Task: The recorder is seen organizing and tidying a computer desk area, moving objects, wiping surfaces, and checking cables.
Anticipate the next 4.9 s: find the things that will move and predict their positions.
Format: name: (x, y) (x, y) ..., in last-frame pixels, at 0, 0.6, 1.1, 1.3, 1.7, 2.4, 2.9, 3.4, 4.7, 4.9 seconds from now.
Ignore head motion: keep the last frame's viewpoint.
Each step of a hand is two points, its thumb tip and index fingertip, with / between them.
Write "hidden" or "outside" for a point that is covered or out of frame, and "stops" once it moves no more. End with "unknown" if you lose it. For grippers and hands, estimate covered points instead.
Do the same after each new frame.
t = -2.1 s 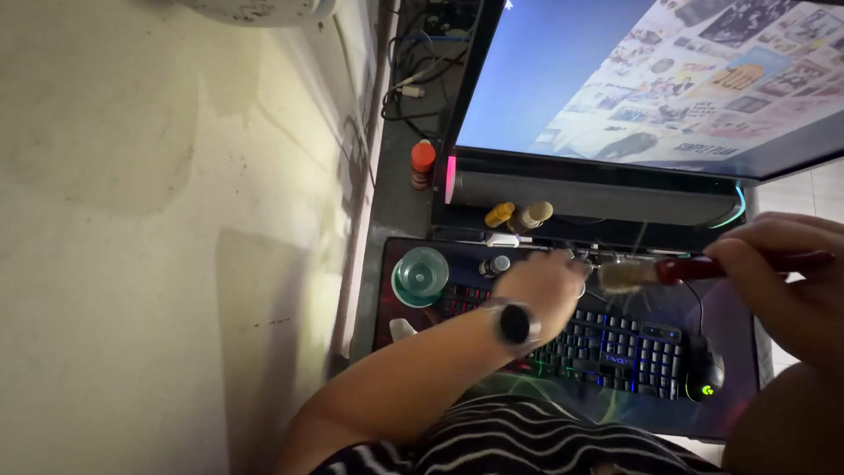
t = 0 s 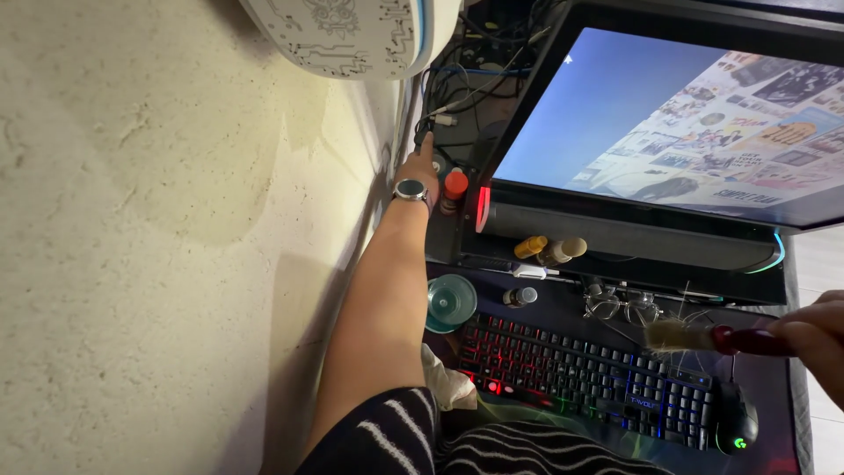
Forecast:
red-handled paintbrush: (732, 340) (707, 337) (703, 342) (704, 343) (702, 350) (704, 352) (699, 352) (688, 348) (682, 353) (689, 357)
small bottle with beige cap: (563, 251) (563, 251) (563, 251) (563, 251) (543, 233) (500, 193) hidden hidden (450, 194) (450, 194)
left hand: (425, 170)/(427, 132) (451, 194)/(459, 177) (449, 209)/(452, 200) (449, 211)/(450, 197) (569, 253)/(575, 230) (494, 197)/(498, 169) (445, 178)/(454, 168) (450, 192)/(446, 186) (553, 307)/(551, 287) (551, 307)/(548, 291)
right hand: (773, 351)/(772, 329) (764, 325)/(748, 326) (755, 326)/(740, 330) (755, 328)/(740, 331) (751, 338)/(739, 335) (756, 343)/(738, 338) (744, 338)/(730, 337) (725, 332)/(716, 333) (716, 339)/(707, 337) (722, 345)/(716, 343)

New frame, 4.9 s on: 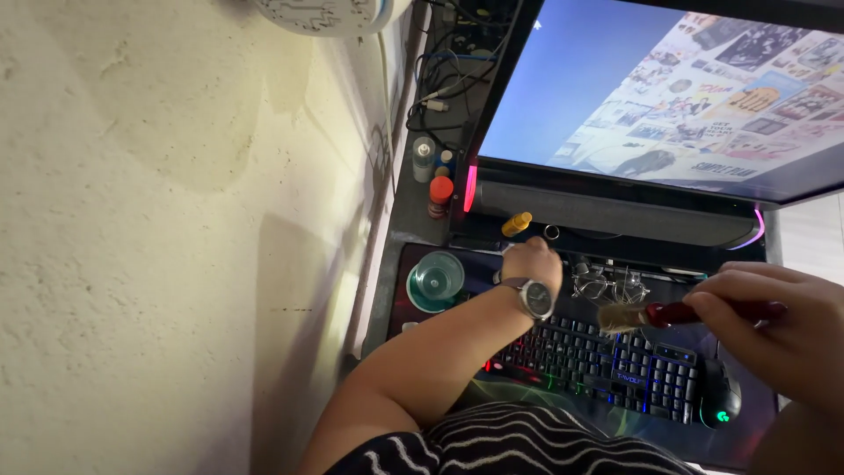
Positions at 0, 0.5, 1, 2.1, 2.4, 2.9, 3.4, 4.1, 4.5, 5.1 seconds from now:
red-handled paintbrush: (670, 314) (669, 316) (672, 314) (630, 295) (625, 294) (627, 296) (632, 298) (647, 309) (632, 302) (631, 299)
small dark bottle with clear cap: (498, 277) (487, 224) (474, 161) hidden hidden hidden (426, 171) stops
small yellow bottle: (517, 223) (517, 223) (517, 223) (517, 223) (517, 223) (517, 223) (517, 223) (458, 157) (422, 190) hidden
left hand: (542, 280)/(539, 265) (534, 289)/(533, 286) (460, 151)/(462, 140) (417, 179)/(418, 143) (414, 172)/(416, 149) (415, 169)/(418, 153) (515, 192)/(502, 182) (452, 156)/(452, 143) (418, 194)/(415, 180) (415, 192)/(419, 183)
right hand: (701, 301)/(696, 300) (703, 299)/(695, 299) (707, 297)/(702, 297) (644, 282)/(647, 280) (635, 279)/(640, 279) (634, 283)/(640, 284) (641, 283)/(646, 285) (658, 296)/(663, 298) (648, 288)/(648, 289) (644, 285)/(646, 287)

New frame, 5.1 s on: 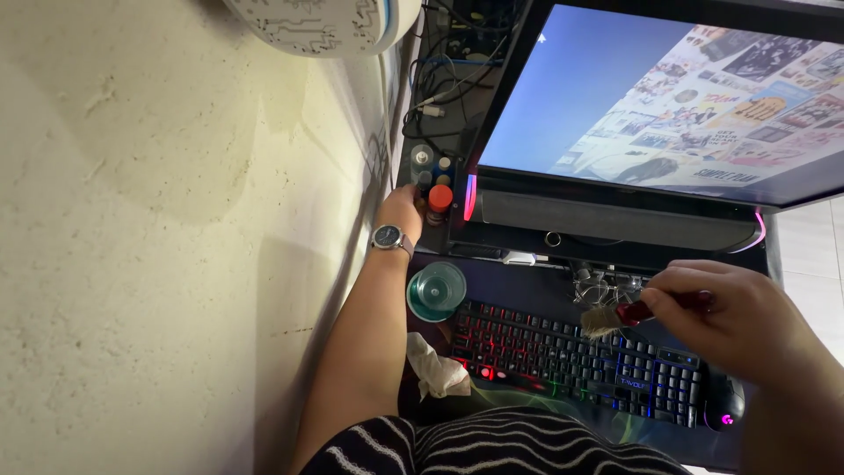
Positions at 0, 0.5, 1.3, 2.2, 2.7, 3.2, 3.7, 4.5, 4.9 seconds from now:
red-handled paintbrush: (637, 313) (633, 312) (647, 316) (666, 334) (624, 388) (525, 351) (516, 340) (501, 336) (504, 338)
clear drinking glass: (438, 288) (438, 288) (438, 288) (438, 288) (442, 287) (442, 285) (437, 270) (423, 244) (424, 239)
round teal coaster: (433, 298) (433, 298) (433, 298) (433, 298) (439, 304) (440, 303) (438, 289) (426, 268) (428, 262)
left hand: (413, 202)/(417, 193) (436, 158)/(410, 132) (448, 164)/(403, 127) (418, 212)/(401, 194) (434, 321)/(416, 270) (444, 324)/(410, 262) (443, 311)/(407, 250) (435, 283)/(395, 233) (435, 280)/(396, 226)
right hand: (650, 299)/(652, 300) (641, 297)/(649, 301) (653, 300)/(660, 305) (679, 322)/(685, 324) (563, 328)/(565, 330) (482, 313)/(474, 289) (474, 305)/(469, 280) (458, 304)/(445, 260) (463, 304)/(450, 260)

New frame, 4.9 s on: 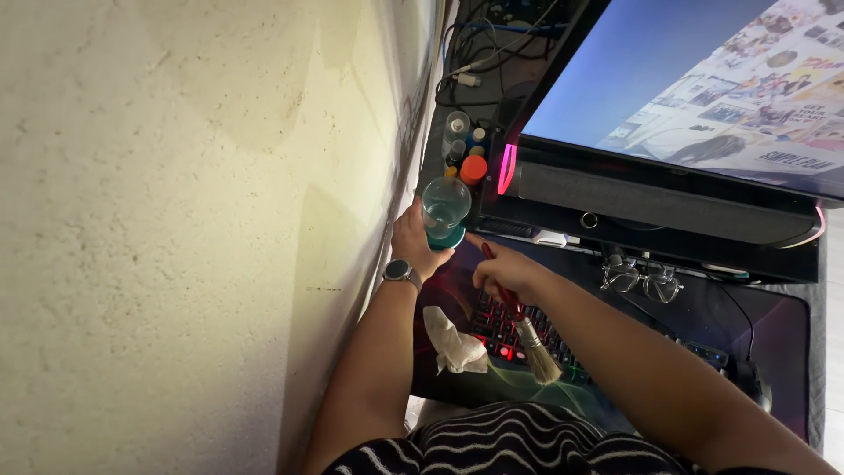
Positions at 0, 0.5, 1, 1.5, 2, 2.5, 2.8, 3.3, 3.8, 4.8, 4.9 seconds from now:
red-handled paintbrush: (518, 314) (532, 325) (536, 329) (538, 331) (610, 354) (795, 387) (793, 374) (800, 359) (811, 335) (751, 334) (754, 340)
clear drinking glass: (444, 210) (448, 205) (449, 210) (451, 235) stops
round teal coaster: (446, 234) (448, 233) (449, 238) (450, 256) (448, 260) (444, 252) stops
crumpled white tissue: (455, 344) (455, 344) (455, 344) (455, 344) (455, 344) (455, 344) (455, 344) (455, 344) (461, 348) (428, 338) (428, 338)
left hand: (452, 253)/(416, 196) (452, 253)/(418, 193) (460, 258)/(420, 198) (457, 276)/(422, 213) (455, 286)/(420, 220) (439, 319)/(411, 292) (497, 386)/(497, 368) (508, 416)/(519, 388) (465, 360)/(461, 334) (595, 240)/(593, 251) (596, 238)/(595, 248)
right hand: (480, 277)/(469, 233) (493, 286)/(483, 245) (496, 291)/(484, 253) (500, 294)/(486, 258) (541, 303)/(523, 286) (765, 324)/(780, 314) (765, 315)/(789, 313) (780, 306)/(790, 305) (798, 287)/(799, 298) (777, 345)/(759, 329) (780, 350)/(760, 332)

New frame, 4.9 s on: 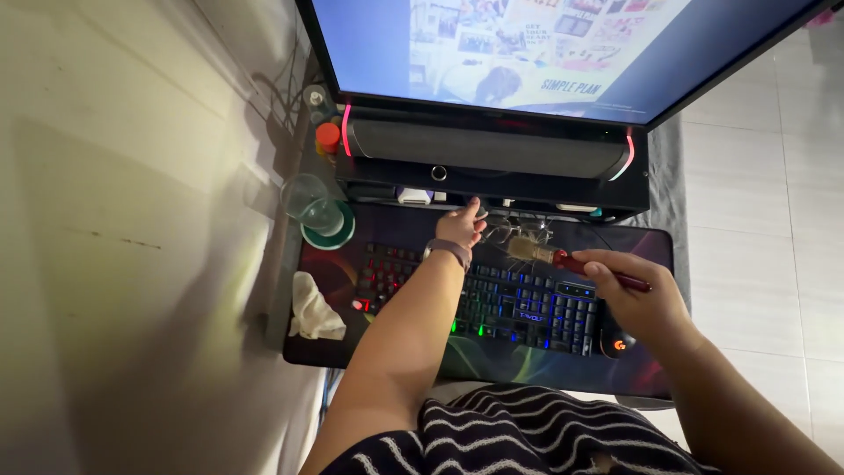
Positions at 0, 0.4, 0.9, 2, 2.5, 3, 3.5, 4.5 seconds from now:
red-handled paintbrush: (572, 263) (547, 242) (502, 255) (312, 380) (257, 472) (278, 459) (498, 292) (583, 291)
slim black remote: (475, 210) (457, 205) (457, 212) (290, 378) (246, 402) (245, 410) (392, 308) (452, 202)
left hand: (476, 200)/(480, 210) (461, 210)/(456, 210) (448, 212)/(449, 213) (296, 420)/(296, 409) (266, 444)/(267, 432) (260, 440)/(265, 429) (394, 352)/(391, 342) (453, 201)/(451, 202)
right hand: (590, 267)/(578, 256) (560, 254)/(553, 237) (510, 260)/(505, 248) (324, 396)/(312, 392) (273, 464)/(265, 457) (299, 466)/(287, 461) (519, 256)/(502, 281) (627, 263)/(597, 278)

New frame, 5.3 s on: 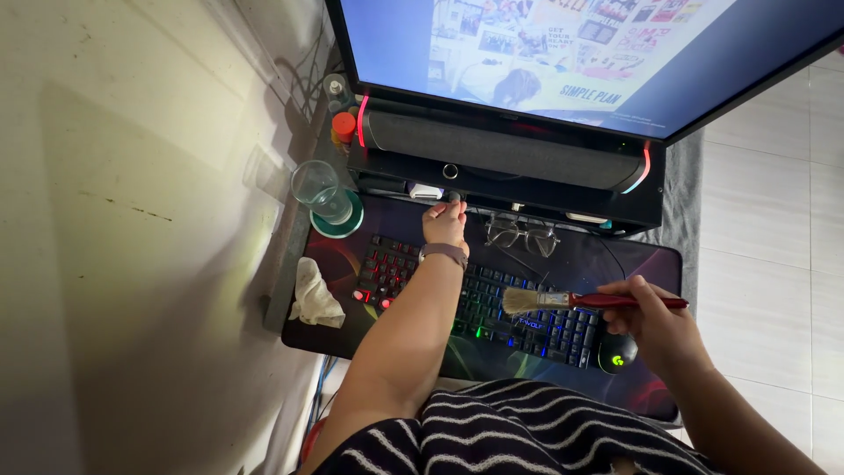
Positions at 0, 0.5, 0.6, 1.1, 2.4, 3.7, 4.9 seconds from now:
red-handled paintbrush: (589, 301) (669, 394) (646, 397) (615, 344) (695, 319) hidden hidden
crumpled white tissue: (314, 297) (314, 297) (314, 297) (314, 297) (315, 283) (319, 292) (195, 343)
left hand: (456, 202)/(445, 203) (446, 335)/(468, 249) (427, 340)/(458, 255) (422, 323)/(451, 250) (352, 298)/(313, 268) (334, 293)/(303, 281) unknown
right hand: (638, 279)/(606, 291) (616, 330)/(615, 331) (592, 330)/(597, 320) (584, 285)/(594, 278) (691, 272)/(687, 281) (620, 264)/(630, 263) unknown

